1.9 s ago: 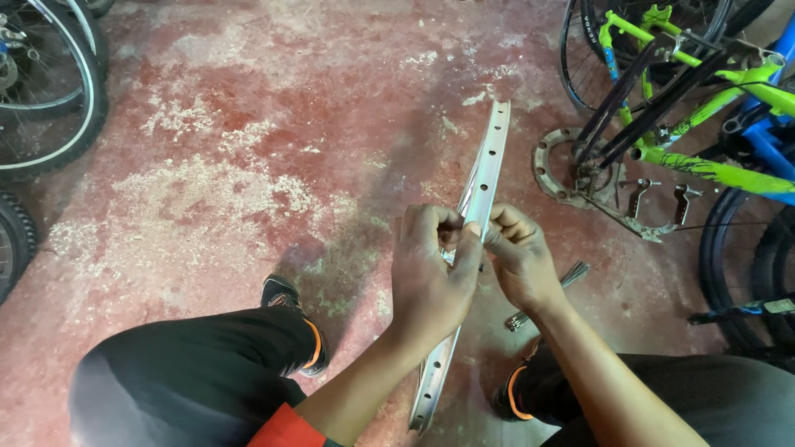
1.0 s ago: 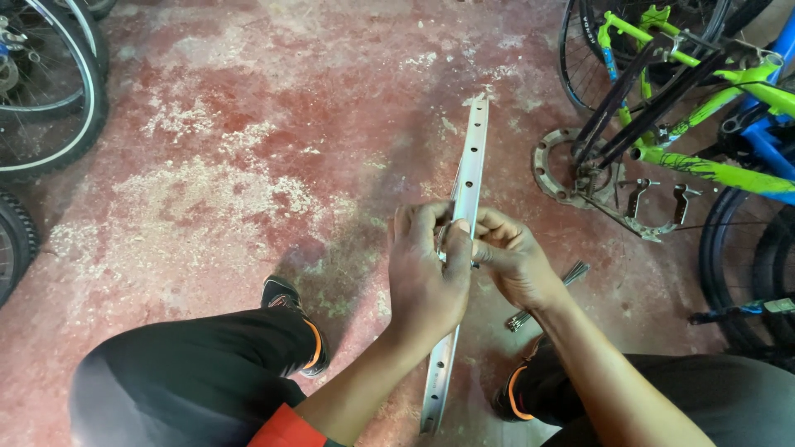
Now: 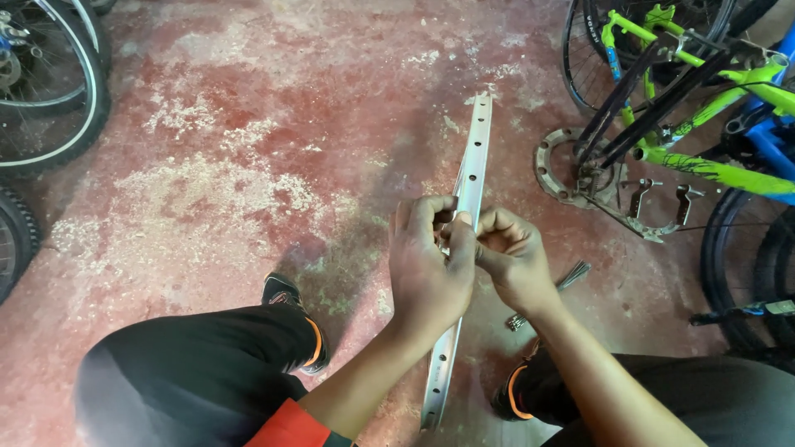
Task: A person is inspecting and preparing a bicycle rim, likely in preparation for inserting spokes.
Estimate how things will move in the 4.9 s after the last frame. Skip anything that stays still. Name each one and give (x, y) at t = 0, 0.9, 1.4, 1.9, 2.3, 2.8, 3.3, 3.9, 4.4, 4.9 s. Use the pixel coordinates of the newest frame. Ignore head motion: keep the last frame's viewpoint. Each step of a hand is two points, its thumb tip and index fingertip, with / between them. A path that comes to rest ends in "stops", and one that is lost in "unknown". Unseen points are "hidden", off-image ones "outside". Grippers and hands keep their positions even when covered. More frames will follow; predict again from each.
silver spoked bicycle rim: (458, 258) (459, 258) (456, 256) (457, 255) (465, 259) (461, 259) (457, 256) (470, 261) (478, 263) (471, 263)
left hand: (467, 223)/(457, 208) (469, 225)/(458, 214) (465, 221)/(457, 211) (465, 218)/(457, 209) (476, 224)/(465, 214) (471, 222)/(460, 212) (470, 220)/(463, 213) (473, 239)/(473, 230) (464, 218)/(482, 230) (482, 223)/(491, 235)
right hand: (452, 247)/(470, 239) (454, 253)/(470, 247) (480, 233)/(454, 211) (463, 246)/(472, 238) (453, 237)/(471, 222) (460, 243)/(462, 217) (462, 240)/(470, 236) (475, 232)/(484, 228) (485, 218)/(476, 218) (479, 224)/(473, 215)

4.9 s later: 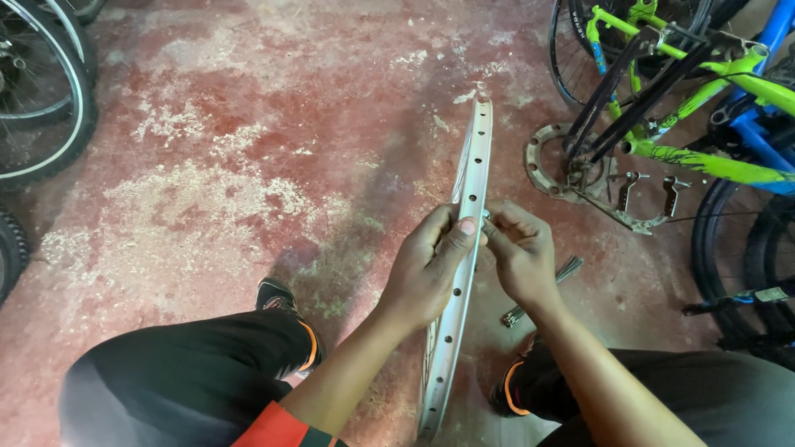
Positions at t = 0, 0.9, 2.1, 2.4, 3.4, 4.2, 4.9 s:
left hand: (470, 220)/(480, 232) (459, 223)/(452, 199) (470, 222)/(462, 198) (464, 221)/(456, 197) (467, 223)/(461, 199) (469, 225)/(463, 204) (485, 233)/(479, 213)
right hand: (469, 221)/(462, 213) (486, 213)/(458, 197) (489, 223)/(466, 194) (474, 227)/(474, 216) (467, 224)/(473, 207) (490, 225)/(479, 217) (458, 230)/(491, 219)

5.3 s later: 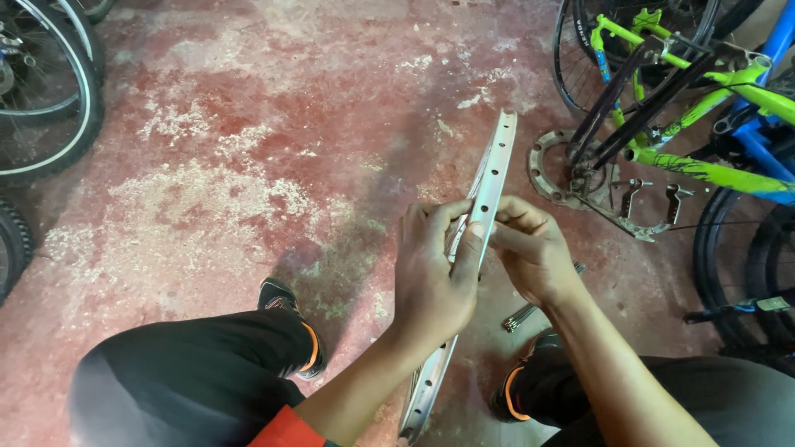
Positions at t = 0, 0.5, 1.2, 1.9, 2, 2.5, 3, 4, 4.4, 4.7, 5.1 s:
left hand: (480, 227)/(476, 206) (476, 229)/(471, 208) (492, 236)/(485, 217) (482, 229)/(476, 208) (480, 229)/(474, 209) (475, 227)/(468, 206) (463, 219)/(474, 212) (483, 240)/(470, 200) (461, 227)/(464, 224) (464, 227)/(470, 225) (459, 225)/(466, 214)
right hand: (489, 233)/(479, 207) (482, 236)/(488, 230) (481, 241)/(473, 218) (470, 228)/(489, 231) (456, 235)/(479, 234) (470, 234)/(469, 233) (501, 220)/(506, 227) (479, 231)/(472, 230) (465, 246)/(461, 241) (480, 229)/(457, 233) (475, 236)/(452, 221)

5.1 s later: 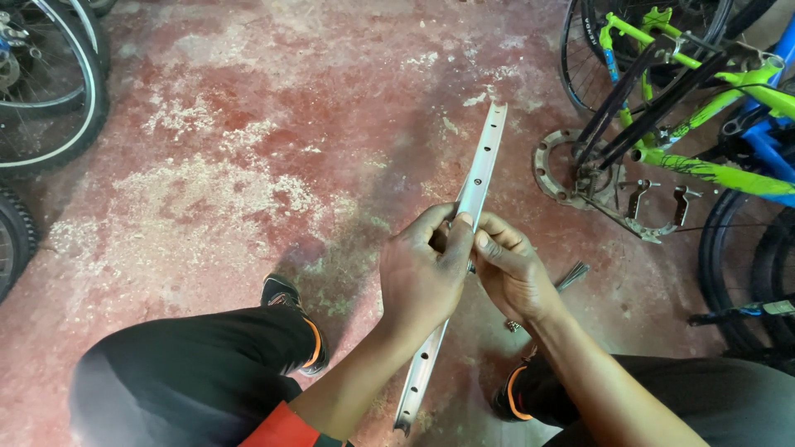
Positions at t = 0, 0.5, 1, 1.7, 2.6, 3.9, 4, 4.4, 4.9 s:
silver spoked bicycle rim: (452, 262) (457, 264) (457, 265) (451, 262) (465, 269) (466, 268) (466, 269) (465, 271) (460, 268)
left hand: (463, 223)/(470, 213) (474, 229)/(471, 216) (476, 227)/(475, 213) (463, 223)/(463, 211) (473, 231)/(470, 221) (484, 226)/(481, 208) (483, 228)/(480, 213) (489, 233)/(482, 221) (480, 223)/(480, 234)
right hand: (478, 235)/(455, 219) (454, 245)/(460, 254) (472, 247)/(484, 235) (458, 251)/(470, 252) (452, 238)/(475, 233) (472, 237)/(479, 242) (467, 235)/(475, 242) (473, 249)/(468, 236) (469, 235)/(468, 244)

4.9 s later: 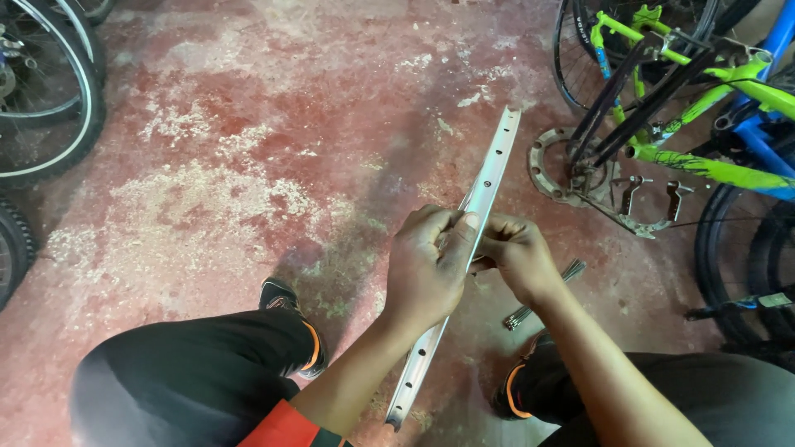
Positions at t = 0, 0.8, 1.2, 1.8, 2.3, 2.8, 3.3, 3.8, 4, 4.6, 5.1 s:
silver spoked bicycle rim: (456, 264) (452, 264) (456, 253) (454, 249) (457, 250) (459, 251) (455, 251) (464, 252) (455, 251) (460, 253) (453, 250)
small metal spoke wrench: hidden (486, 215) (485, 221) (477, 228) (480, 230) (483, 234) (479, 232) (487, 235) (479, 233) (484, 235) (474, 234)
left hand: (474, 218)/(474, 230) (464, 220)/(464, 248) (468, 230)/(464, 244) (459, 224)/(456, 241) (467, 228)/(458, 248) (466, 228)/(455, 245) (464, 226)/(453, 241) (471, 232)/(458, 245) (470, 226)/(457, 243) (468, 233)/(455, 248) (462, 227)/(452, 242)
right hand: (465, 232)/(464, 241) (481, 223)/(480, 217) (476, 227)/(476, 228) (478, 228)/(462, 216) (486, 228)/(453, 222) (457, 244)/(452, 240) (484, 239)/(477, 231) (457, 242)/(475, 220) (486, 238)/(470, 219) (463, 238)/(493, 229) (471, 250)/(474, 235)

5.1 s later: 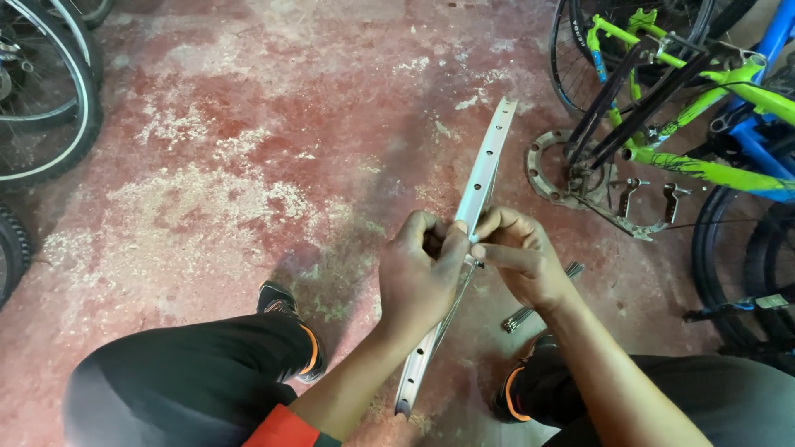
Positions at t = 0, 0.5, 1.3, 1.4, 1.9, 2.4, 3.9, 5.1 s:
silver spoked bicycle rim: (453, 255) (459, 256) (466, 260) (469, 260) (457, 257) (458, 258) (465, 260) (474, 263)
small metal spoke wrench: (475, 238) (483, 241) (488, 248) (493, 247) (479, 239) (478, 244) (526, 196) (525, 194)
left hand: (462, 231)/(452, 246) (470, 235)/(457, 251) (473, 240)/(462, 256) (479, 244)/(465, 258) (466, 234)/(456, 251) (465, 235)/(453, 252) (465, 227)/(474, 245) (477, 252)/(485, 247)
right hand: (471, 255)/(474, 240) (452, 250)/(469, 235) (453, 243)/(483, 247) (459, 251)/(478, 237) (465, 254)/(475, 241) (465, 253)/(486, 232) (510, 206)/(526, 211) (505, 207)/(523, 214)

